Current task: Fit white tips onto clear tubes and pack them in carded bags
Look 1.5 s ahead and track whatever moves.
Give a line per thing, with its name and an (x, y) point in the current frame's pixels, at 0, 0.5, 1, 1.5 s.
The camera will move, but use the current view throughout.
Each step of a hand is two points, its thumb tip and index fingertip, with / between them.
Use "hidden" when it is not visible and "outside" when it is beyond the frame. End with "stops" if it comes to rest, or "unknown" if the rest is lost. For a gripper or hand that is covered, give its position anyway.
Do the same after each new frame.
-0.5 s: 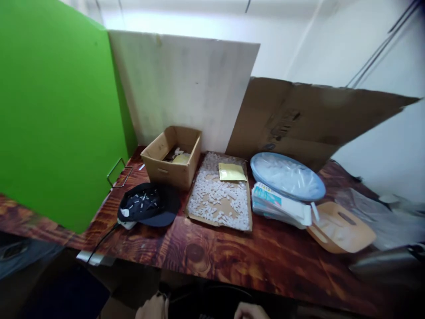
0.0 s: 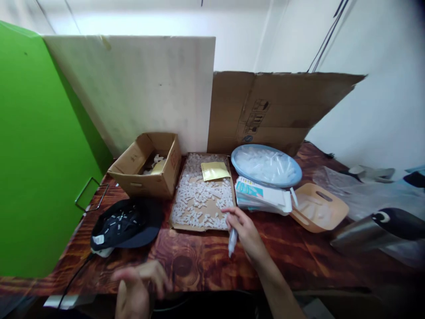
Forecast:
clear tube with white tip: (232, 241) (227, 162) (211, 157) (191, 146)
left hand: (115, 260)/(167, 282) (206, 155)/(205, 140) (210, 149)/(209, 153) (192, 144)/(193, 144)
right hand: (227, 213)/(221, 213) (226, 150)/(229, 146) (212, 158)/(215, 154) (214, 173)/(217, 180)

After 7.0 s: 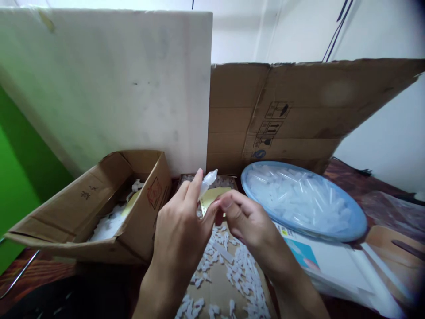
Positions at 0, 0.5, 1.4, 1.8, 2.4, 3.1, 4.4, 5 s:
clear tube with white tip: (208, 182) (205, 176) (198, 179) (220, 193) (219, 208) (218, 208) (187, 190) (185, 201)
left hand: (218, 197)/(203, 170) (221, 195)/(199, 161) (217, 191)/(196, 163) (202, 191)/(205, 169) (210, 195)/(214, 176) (210, 186)/(212, 186) (187, 186)/(200, 184) (181, 203)/(182, 206)
right hand: (219, 197)/(213, 211) (220, 193)/(214, 207) (254, 179)/(251, 226) (233, 194)/(238, 169) (224, 194)/(216, 191) (221, 206)/(206, 191) (262, 178)/(260, 211) (215, 200)/(212, 195)

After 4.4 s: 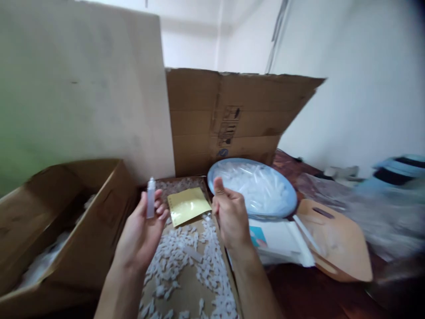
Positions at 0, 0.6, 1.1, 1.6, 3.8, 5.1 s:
clear tube with white tip: (151, 198) (154, 209) (145, 222) (164, 212) (233, 171) hidden
clear bag with teal and white card: (274, 237) (274, 237) (274, 237) (274, 237) (274, 237) (211, 187)
left hand: (151, 194)/(164, 190) (149, 213)/(149, 216) (144, 203)/(139, 200) (138, 189)/(173, 181) (243, 244)/(247, 251) (187, 202)/(185, 181)
right hand: (217, 178)/(219, 208) (181, 204)/(179, 199) (246, 176)/(239, 181) (187, 225)/(192, 223) (237, 173)/(230, 166) unknown

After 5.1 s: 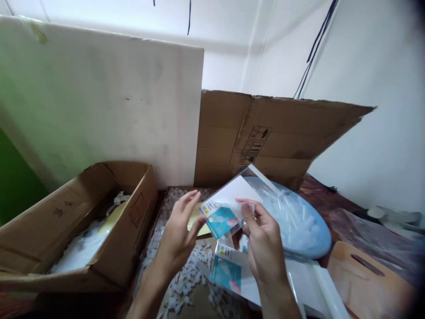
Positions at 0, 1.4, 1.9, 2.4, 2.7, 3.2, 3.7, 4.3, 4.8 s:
clear tube with white tip: hidden hidden (212, 200) (205, 213) (212, 221) (197, 207) (211, 210) (213, 209) hidden
clear bag with teal and white card: (229, 206) (205, 230) (210, 200) (217, 209) (218, 219) (200, 215) (209, 213) (210, 210) (204, 208)
slim translucent tube: hidden hidden hidden (333, 224) (263, 197) (242, 189) (253, 186) (244, 196) hidden
white adhesive backing strip: (264, 179) (248, 189) (229, 156) (233, 170) (239, 182) (223, 180) (236, 178) (247, 183) (241, 183)
left hand: (208, 220)/(206, 197) (196, 211)/(199, 217) (199, 212)/(203, 207) (188, 223)/(191, 223) (198, 232)/(192, 229) (188, 218)/(181, 223) (199, 221)/(192, 223) (200, 220)/(193, 221) (190, 219)/(186, 219)

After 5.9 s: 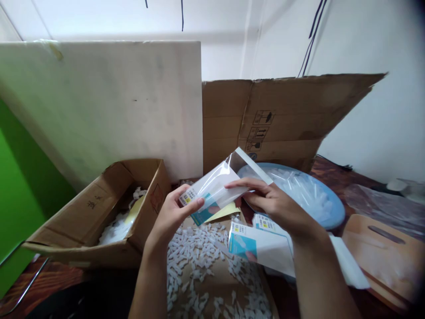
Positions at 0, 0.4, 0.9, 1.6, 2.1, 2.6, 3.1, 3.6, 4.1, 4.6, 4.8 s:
clear bag with teal and white card: (214, 191) (221, 195) (217, 173) (226, 225) (239, 240) (235, 241) (235, 247) (233, 230) (175, 235) (205, 212) (240, 189)
white adhesive backing strip: (253, 166) (259, 168) (251, 147) (215, 176) (212, 189) (205, 192) (197, 195) (136, 180) hidden hidden hidden
left hand: (204, 200)/(196, 202) (211, 203)/(204, 206) (208, 187)/(205, 170) (209, 189)/(212, 172) (209, 195)/(214, 192) (202, 197)/(205, 197) (194, 192)/(194, 193) (124, 180)/(119, 181) unknown
right hand: (241, 192)/(225, 185) (245, 198)/(228, 181) (243, 167)/(236, 172) (219, 189)/(210, 181) (215, 194)/(209, 204) (211, 198)/(206, 209) (213, 195)/(198, 198) (221, 180)/(210, 182) (196, 206)/(187, 205) (227, 185)/(220, 183) (264, 169)/(256, 164)

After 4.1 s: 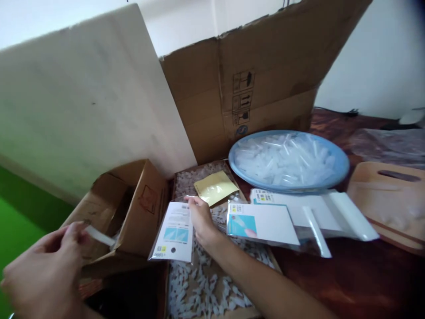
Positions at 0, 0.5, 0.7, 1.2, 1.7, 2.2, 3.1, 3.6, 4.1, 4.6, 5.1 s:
clear bag with teal and white card: (174, 230) (199, 201) (226, 170) (263, 157) (252, 165) (209, 174) (199, 182) (189, 183) (222, 270) outside (250, 318)
clear bag with teal and white card: (263, 223) (263, 223) (263, 223) (274, 209) (274, 214) (296, 218) stops
right hand: (189, 197)/(182, 198) (215, 169)/(209, 168) (245, 142)/(237, 139) (281, 119)/(274, 117) (263, 127)/(257, 124) (215, 151)/(221, 147) (203, 163)/(208, 163) (196, 166)/(200, 168) (241, 288)/(246, 294) outside outside

